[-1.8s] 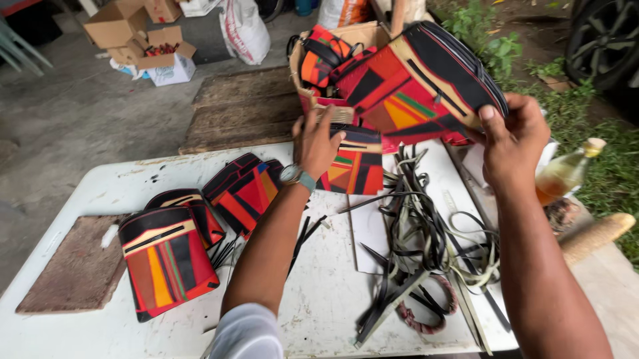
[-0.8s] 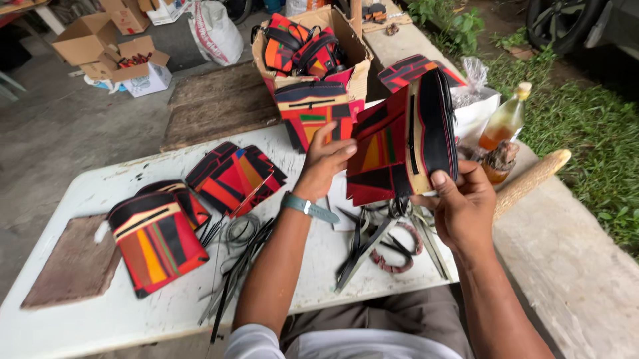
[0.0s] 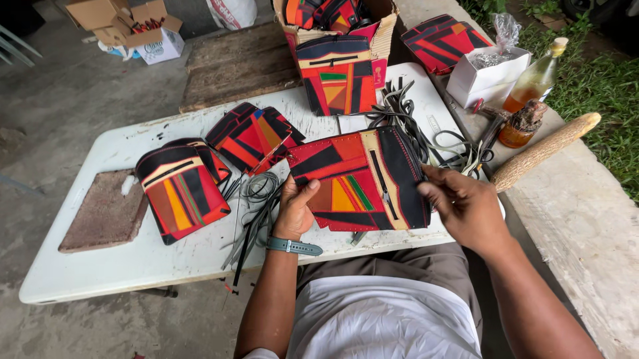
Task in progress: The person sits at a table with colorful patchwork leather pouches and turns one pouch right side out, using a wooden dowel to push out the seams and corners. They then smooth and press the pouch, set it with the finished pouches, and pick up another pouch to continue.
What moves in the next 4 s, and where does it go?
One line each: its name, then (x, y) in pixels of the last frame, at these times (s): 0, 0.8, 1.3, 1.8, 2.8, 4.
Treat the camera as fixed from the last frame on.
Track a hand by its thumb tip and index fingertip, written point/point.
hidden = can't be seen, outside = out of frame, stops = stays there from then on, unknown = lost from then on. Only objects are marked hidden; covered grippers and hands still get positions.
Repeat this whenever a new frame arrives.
patchwork leather pouch: (359, 182) (456, 192) (486, 262) (435, 264) (408, 233) (396, 260)
left hand: (316, 183)/(312, 164) (422, 250)/(413, 236) (460, 276)/(460, 206) (433, 217)/(431, 216) (405, 199)/(410, 195) (402, 227)/(400, 227)
right hand: (424, 190)/(425, 175) (477, 180)/(494, 155) (461, 207)/(473, 186) (438, 216)/(430, 196) (433, 199)/(425, 193) (422, 233)/(416, 233)

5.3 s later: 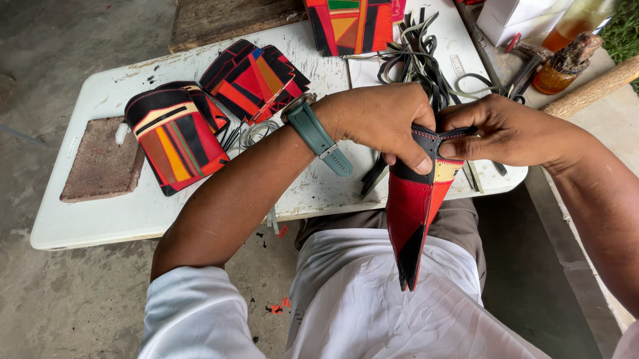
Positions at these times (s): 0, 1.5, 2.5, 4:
patchwork leather pouch: (419, 199) (386, 128) (452, 149) (430, 181)
left hand: (421, 171)/(415, 157) (379, 171)/(348, 129) (453, 170)/(441, 127) (444, 147)/(438, 143)
right hand: (448, 154)/(442, 153) (401, 177)/(404, 124) (460, 173)/(446, 165) (451, 146)/(453, 161)

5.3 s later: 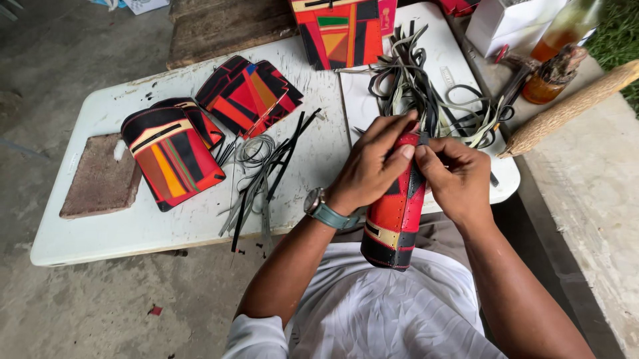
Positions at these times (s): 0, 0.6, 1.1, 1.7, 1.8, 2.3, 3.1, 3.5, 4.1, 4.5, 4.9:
patchwork leather pouch: (397, 197) (392, 207) (429, 147) (440, 126) (435, 122) (378, 126) (399, 154) (348, 205) (344, 219) (341, 209) (361, 187)
left hand: (408, 147)/(410, 111) (402, 142)/(406, 123) (352, 167)/(356, 167) (363, 191)/(360, 200) (353, 193)/(358, 197) (346, 155)/(373, 134) (363, 129)/(396, 108) (371, 141)/(409, 123) (344, 167)/(384, 148) (369, 120)/(413, 102) (359, 148)/(403, 133)
right hand: (420, 148)/(418, 150) (416, 151)/(414, 144) (493, 109)/(492, 108) (550, 99)/(542, 99) (540, 108)/(534, 106) (465, 121)/(465, 110) (455, 145)/(449, 76) (406, 229)/(420, 151) (387, 252)/(403, 204) (409, 225)/(415, 192) (437, 180)/(437, 168)

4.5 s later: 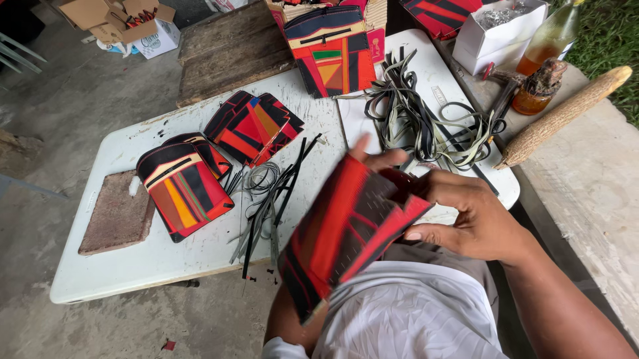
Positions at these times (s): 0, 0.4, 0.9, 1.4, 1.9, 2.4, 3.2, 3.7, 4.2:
patchwork leather pouch: (344, 229) (363, 207) (397, 183) (398, 182) (436, 207) (437, 221) (427, 222) (429, 238) (430, 234)
left hand: (364, 145)/(403, 125) (357, 171)/(397, 154) (337, 185)/(346, 176) (319, 159)/(340, 158) (362, 162)/(360, 128) (439, 174)/(409, 151) (430, 183)/(434, 178) (433, 189)/(437, 189) (434, 189)/(432, 187)
right hand: (410, 241)/(414, 208) (435, 196)/(435, 184) (459, 179)/(463, 167) (448, 186)/(450, 170) (474, 163)/(465, 159) (473, 171)/(463, 163) (471, 176)/(460, 158) (461, 189)/(456, 158) (455, 185)/(458, 156)

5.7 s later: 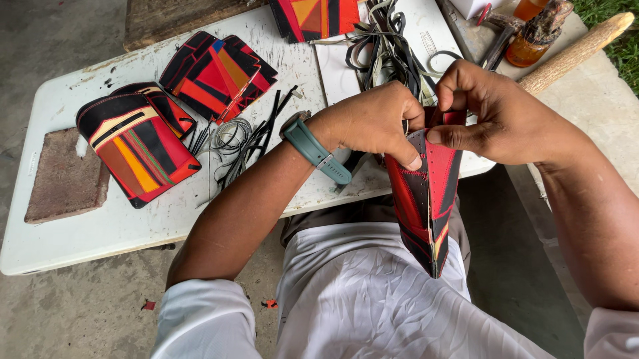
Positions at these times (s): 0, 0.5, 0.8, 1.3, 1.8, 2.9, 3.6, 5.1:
patchwork leather pouch: (425, 194) (449, 190) (438, 97) (422, 115) (421, 121) (415, 138) (407, 140) (398, 135)
left hand: (410, 166)/(408, 147) (418, 146)/(409, 133) (366, 123)/(368, 110) (439, 173)/(432, 146) (432, 139)/(399, 85) (421, 153)/(387, 98) (411, 128)/(387, 97) (395, 96)/(387, 61)
right hand: (436, 140)/(446, 112) (439, 130)/(449, 91) (493, 142)/(588, 87) (433, 148)/(477, 86) (437, 141)/(449, 90) (443, 126)/(451, 92) (421, 132)/(423, 103) (407, 104)/(405, 85)

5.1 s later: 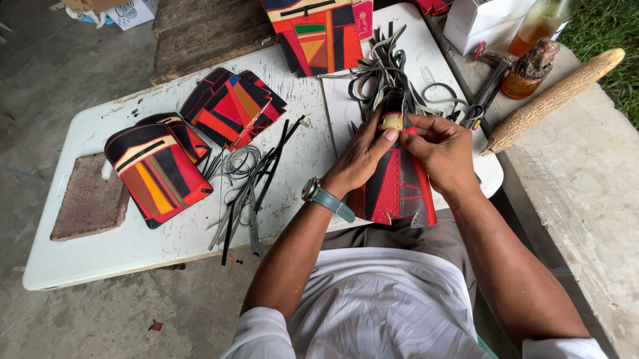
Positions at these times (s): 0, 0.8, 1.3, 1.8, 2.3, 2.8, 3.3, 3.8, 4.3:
patchwork leather pouch: (396, 165) (397, 185) (393, 197) (390, 233) (388, 227) (389, 228) (393, 219) (388, 196) (398, 142)
left hand: (391, 130)/(385, 97) (404, 145)/(386, 111) (407, 162)/(388, 151) (404, 185)/(396, 181) (402, 176)/(401, 174) (399, 178)/(388, 176) (392, 174)/(369, 160) (385, 142)/(373, 140) (357, 164)/(358, 130)
right hand: (404, 136)/(403, 118) (418, 160)/(421, 142) (413, 178)/(425, 138) (423, 188)/(407, 155) (423, 169)/(420, 174) (424, 171)/(426, 186) (413, 152)/(413, 161) (422, 134)/(420, 118) (462, 156)/(464, 115)

